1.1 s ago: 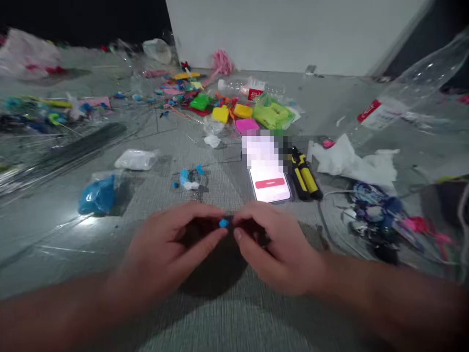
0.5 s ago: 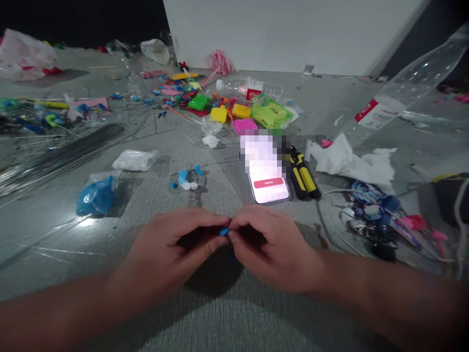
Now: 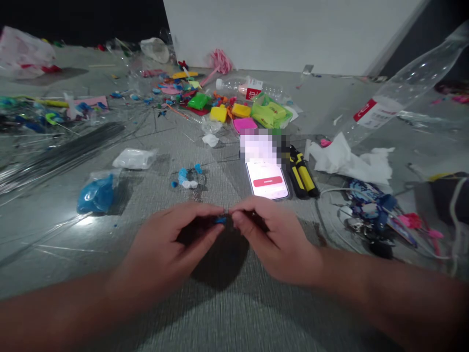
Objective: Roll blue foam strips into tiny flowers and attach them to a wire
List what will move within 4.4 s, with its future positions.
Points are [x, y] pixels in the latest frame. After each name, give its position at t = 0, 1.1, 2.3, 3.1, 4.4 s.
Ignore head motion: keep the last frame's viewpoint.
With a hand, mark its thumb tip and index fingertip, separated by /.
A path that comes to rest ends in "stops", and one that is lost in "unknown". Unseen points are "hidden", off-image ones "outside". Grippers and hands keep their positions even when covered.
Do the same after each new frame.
small blue foam piece: [221, 221] [221, 217] [234, 215] hidden [226, 212]
left hand: [218, 227]/[223, 215] [218, 225]/[217, 218] [213, 233]/[225, 230] [207, 229]/[224, 224] [217, 241]/[231, 228]
right hand: [238, 218]/[233, 221] [229, 224]/[223, 221] [239, 219]/[239, 227] [238, 220]/[251, 228] [233, 214]/[230, 214]

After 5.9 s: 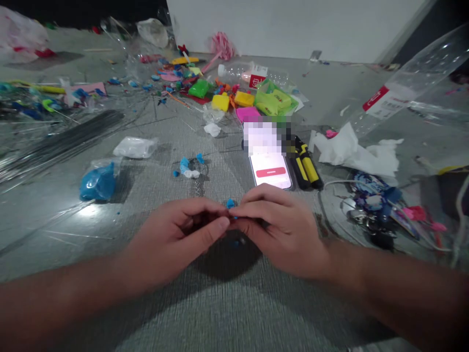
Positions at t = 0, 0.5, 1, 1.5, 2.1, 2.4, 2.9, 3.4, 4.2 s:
left hand: [230, 223]/[234, 225] [228, 217]/[232, 227] [225, 214]/[224, 226] [222, 207]/[221, 210] [220, 211]/[227, 208] [231, 217]/[234, 221] [213, 200]/[222, 193] [216, 207]/[220, 197] [223, 226]/[233, 221]
right hand: [237, 217]/[229, 216] [236, 224]/[221, 213] [241, 221]/[229, 216] [239, 199]/[232, 197] [237, 210]/[226, 200] [242, 217]/[224, 213] [232, 219]/[231, 217] [233, 221]/[233, 221] [240, 214]/[245, 223]

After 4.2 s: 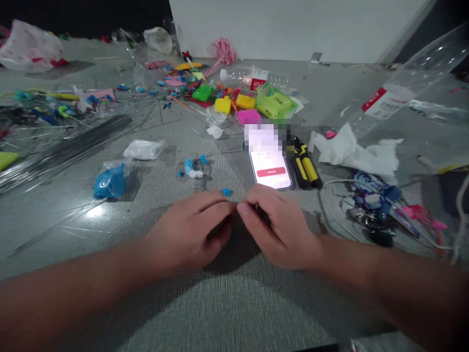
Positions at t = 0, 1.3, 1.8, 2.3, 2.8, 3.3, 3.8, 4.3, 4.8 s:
left hand: [225, 223]/[235, 218] [233, 217]/[232, 230] [233, 215]/[233, 226] [234, 224]/[230, 237] [232, 216]/[231, 229] [232, 224]/[232, 235] [230, 228]/[228, 238] [230, 230]/[219, 243] [226, 225]/[232, 227]
right hand: [241, 211]/[246, 220] [244, 203]/[239, 209] [246, 200]/[239, 200] [233, 226]/[220, 223] [238, 225]/[226, 222] [240, 231]/[225, 227] [236, 230]/[224, 227] [230, 237]/[233, 223] [243, 203]/[243, 204]

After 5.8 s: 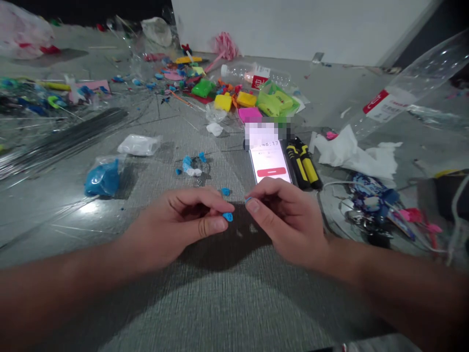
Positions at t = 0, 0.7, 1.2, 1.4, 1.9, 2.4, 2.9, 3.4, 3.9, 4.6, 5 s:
tiny blue foam flower: [228, 216] [230, 235] [232, 237] [234, 237] [235, 241] [237, 242] [236, 240] [236, 241] [238, 251] [236, 233] [236, 233]
left hand: [228, 222]/[232, 213] [230, 242]/[231, 231] [231, 245]/[233, 234] [232, 245]/[235, 236] [233, 246]/[239, 241] [236, 247]/[243, 243] [233, 244]/[240, 245] [236, 245]/[241, 249] [239, 254]/[241, 258] [218, 213]/[228, 198] [218, 200]/[228, 194]
right hand: [248, 206]/[249, 203] [242, 254]/[244, 252] [240, 248]/[244, 248] [240, 249]/[252, 257] [239, 261]/[260, 267] [237, 259]/[260, 267] [236, 257]/[260, 265] [237, 260]/[261, 267] [249, 244]/[266, 256] [249, 212]/[271, 235] [243, 214]/[253, 227]

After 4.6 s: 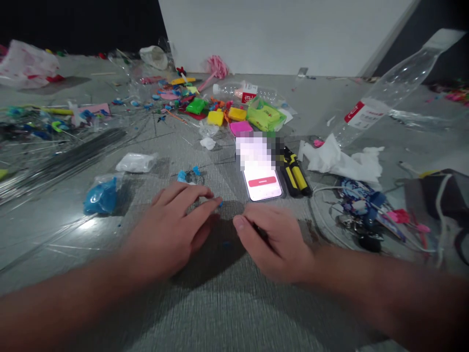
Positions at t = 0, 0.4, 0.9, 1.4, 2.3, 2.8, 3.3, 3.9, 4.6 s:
small blue foam piece: [219, 205] [224, 206] [224, 222] [221, 226] [218, 218] [223, 217] stops
left hand: [211, 224]/[222, 209] [212, 211]/[222, 205] [214, 230]/[221, 222] [215, 235]/[224, 223] [214, 228]/[215, 219] [211, 228]/[213, 227] [215, 231]/[225, 221] [219, 231]/[219, 239] [223, 234]/[221, 236]
right hand: [239, 223]/[260, 244] [234, 226]/[244, 237] [229, 229]/[226, 225] [227, 231]/[227, 235] [229, 223]/[229, 226] [232, 224]/[237, 227] [229, 227]/[237, 229] [220, 238]/[230, 225] [249, 163]/[254, 136]

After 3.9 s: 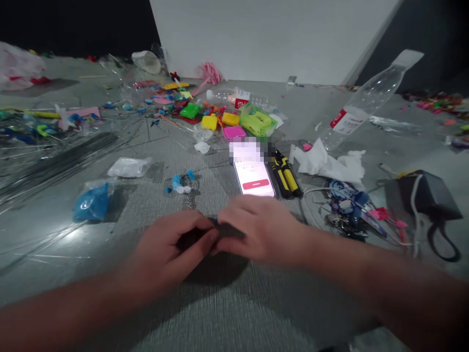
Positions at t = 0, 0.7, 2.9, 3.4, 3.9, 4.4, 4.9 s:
right hand: [215, 240]/[225, 227] [242, 167]/[246, 141] [211, 239]/[217, 232] [229, 207]/[227, 207] [232, 204]/[230, 212] [229, 209]/[224, 211] [223, 225]/[211, 222]

